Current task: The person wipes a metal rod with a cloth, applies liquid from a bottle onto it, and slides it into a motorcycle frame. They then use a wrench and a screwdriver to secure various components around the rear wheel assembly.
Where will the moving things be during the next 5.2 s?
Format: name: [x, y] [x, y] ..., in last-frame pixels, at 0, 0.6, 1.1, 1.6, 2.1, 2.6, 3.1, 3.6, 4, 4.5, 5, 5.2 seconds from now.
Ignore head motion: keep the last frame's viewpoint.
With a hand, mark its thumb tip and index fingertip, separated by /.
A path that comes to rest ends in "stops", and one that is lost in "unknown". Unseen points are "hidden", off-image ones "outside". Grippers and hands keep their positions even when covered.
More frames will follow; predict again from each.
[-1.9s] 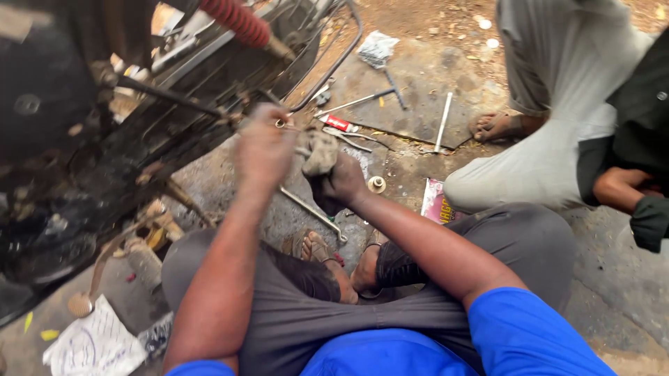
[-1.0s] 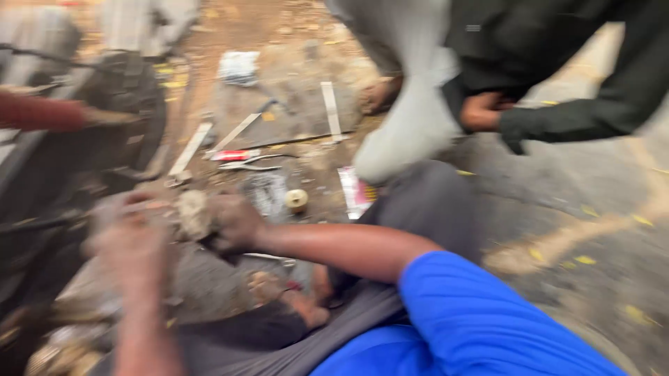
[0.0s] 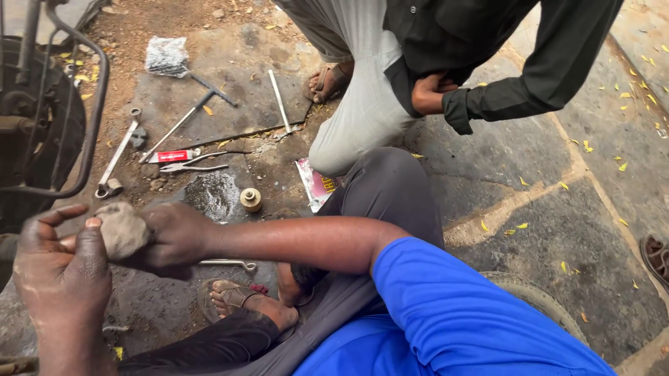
long metal rod: [71, 243] [140, 225] [147, 199] [150, 202] [165, 183] [39, 233] [26, 270] [35, 272] [87, 240] [66, 261] [176, 194] [190, 209]
dirty gray cloth: [123, 232] [164, 168] [171, 151] [164, 178] [175, 150] [120, 240] [117, 244] [158, 258] [134, 253] [176, 261] [194, 175] [211, 158]
left hand: [93, 221]/[79, 217] [130, 245]/[128, 248] [138, 229]/[144, 230] [157, 217]/[163, 222] [156, 207]/[174, 220] outside/[6, 215] outside outside [37, 224]/[62, 233] outside [175, 219]/[161, 217] [193, 232]/[189, 240]
right hand: [131, 259]/[122, 236] [159, 189]/[164, 167] [170, 151]/[163, 137] [148, 154]/[137, 150] [158, 141]/[152, 144] [122, 257]/[118, 246] [140, 263]/[127, 248] [155, 272]/[140, 266] [126, 273]/[122, 266] [177, 273]/[168, 259] [176, 158]/[168, 151] [193, 130]/[183, 129]

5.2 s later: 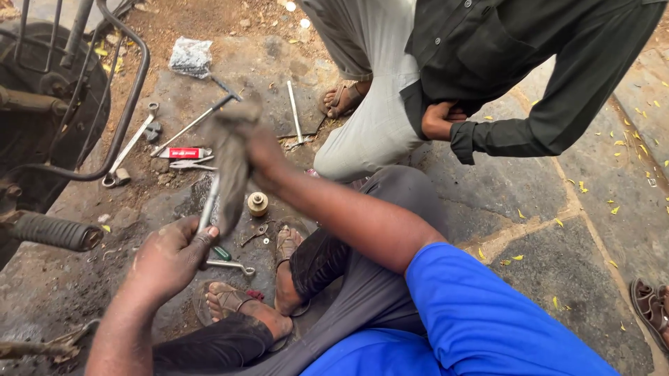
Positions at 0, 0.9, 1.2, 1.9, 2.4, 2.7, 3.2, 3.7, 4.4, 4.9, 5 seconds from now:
long metal rod: [210, 204] [236, 213] [213, 231] [158, 191] [181, 188] [196, 187] [198, 181] [189, 190] [189, 191] [175, 178] [175, 175]
dirty gray cloth: [232, 157] [245, 158] [222, 185] [210, 253] [254, 265] stops
beige plastic nozzle bottle: [257, 204] [257, 204] [257, 204] [257, 204] [257, 204] [257, 204] [257, 204] [253, 191] [246, 173] [185, 113] [178, 123]
left hand: [212, 227]/[205, 235] [240, 250]/[229, 253] [222, 226]/[216, 233] [158, 201]/[154, 207] [166, 196]/[159, 202] [197, 200]/[189, 209] [189, 203]/[180, 205] [185, 200]/[177, 208] [191, 198]/[183, 198] [186, 182]/[176, 177] [187, 179]/[179, 177]
right hand: [224, 127]/[215, 125] [241, 136]/[234, 142] [213, 162]/[207, 163] [209, 265]/[195, 245] [201, 140]/[200, 121] [203, 145]/[196, 143] [210, 119]/[209, 132] [260, 204]/[254, 202] [250, 165]/[252, 169] [194, 124]/[197, 105] [184, 141]/[190, 106]

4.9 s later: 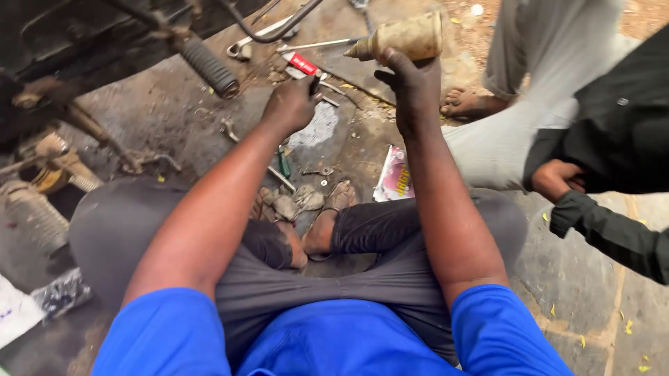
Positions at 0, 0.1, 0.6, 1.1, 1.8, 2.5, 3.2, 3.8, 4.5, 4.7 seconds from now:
long metal rod: [315, 87] [317, 85] [313, 83] [309, 80] [307, 72] [306, 72] [310, 89] [316, 95] stops
beige plastic nozzle bottle: [402, 39] [392, 44] [371, 50] [362, 61] [361, 69] [360, 69] [368, 62] stops
left hand: [321, 96]/[315, 87] [324, 95]/[317, 88] [323, 85]/[316, 81] [312, 64]/[313, 64] [302, 42]/[308, 46] [302, 44]/[306, 46] [325, 79]/[319, 77] [331, 93]/[325, 85] stops
right hand: [390, 53]/[397, 38] [372, 62]/[394, 35] [351, 73]/[410, 24] [342, 85]/[388, 35] [339, 91]/[373, 51] [340, 92]/[375, 50] [349, 79]/[379, 43] stops

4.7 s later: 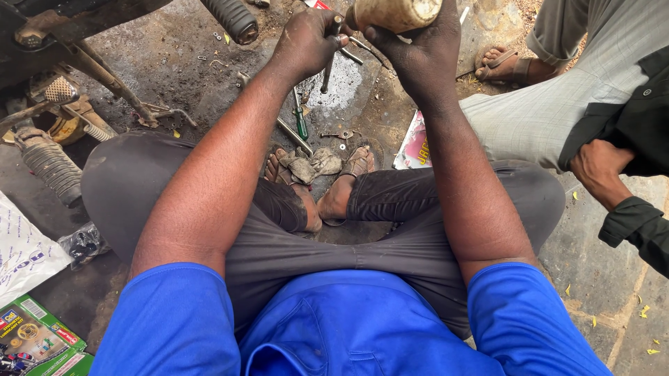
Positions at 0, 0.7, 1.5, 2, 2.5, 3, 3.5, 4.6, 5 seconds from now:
long metal rod: [332, 52] [326, 38] [317, 18] outside [348, 3] [353, 39] [358, 65] [355, 62] [361, 60]
beige plastic nozzle bottle: [395, 12] [353, 104] hidden hidden hidden hidden [355, 116] stops
right hand: [370, 32]/outside [355, 114]/[361, 97] [312, 75]/[314, 73] [317, 55]/[306, 71] [345, 33]/[327, 37] [345, 48]/[328, 55] [380, 28]/[358, 39] [396, 19]/[372, 29] [410, 6]/[387, 11]

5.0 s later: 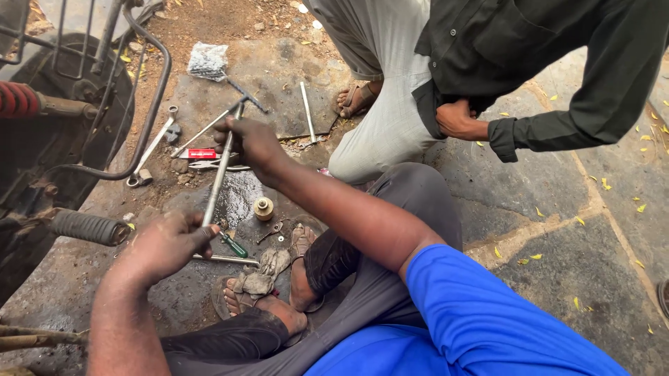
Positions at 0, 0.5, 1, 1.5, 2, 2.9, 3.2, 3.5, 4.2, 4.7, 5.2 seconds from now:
long metal rod: [218, 182] [221, 179] [211, 183] [208, 183] [208, 169] [208, 165] [212, 156] [209, 147] [207, 139] [199, 147] [200, 142]
left hand: [214, 230]/[206, 233] [214, 225]/[216, 227] [219, 214]/[199, 218] [215, 208]/[200, 215] [209, 187]/[213, 183] [229, 191]/[206, 194] [223, 182]/[211, 186] [219, 177]/[207, 182] [202, 165]/[202, 177] [198, 164]/[196, 170] [200, 169]/[195, 171]
right hand: [224, 125]/[214, 137] [229, 124]/[214, 137] [216, 141]/[211, 160] [210, 162]/[206, 175] [209, 150]/[202, 152] [198, 133]/[185, 124] [217, 101]/[198, 114] [216, 111]/[204, 116] [213, 101]/[202, 107] [208, 125]/[212, 136] [210, 127]/[214, 125]

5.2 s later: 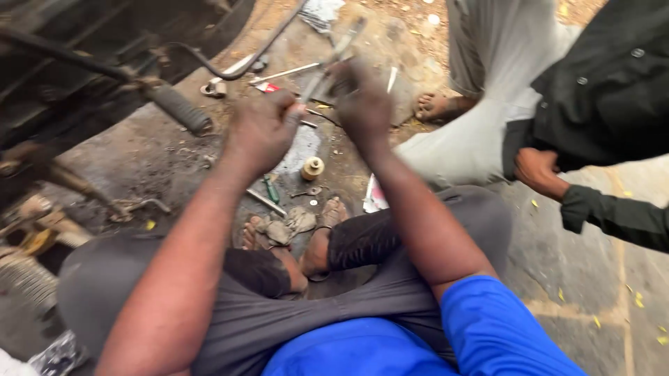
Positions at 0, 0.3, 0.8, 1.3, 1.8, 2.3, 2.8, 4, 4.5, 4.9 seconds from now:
left hand: [304, 107]/[295, 106] [301, 105]/[292, 106] [303, 109]/[287, 105] [300, 107]/[285, 110] [304, 108]/[290, 112] [292, 114]/[289, 104] [306, 105]/[295, 99] [293, 101]/[296, 97] [289, 99]/[294, 95] [307, 103]/[298, 90]
right hand: [334, 72]/[335, 72] [328, 70]/[330, 75] [346, 53]/[343, 59] [329, 66]/[331, 68] [344, 52]/[347, 58] [327, 65]/[329, 69] [315, 90]/[321, 78] [321, 75]/[327, 74] [333, 68]/[333, 63] [336, 61]/[336, 60]

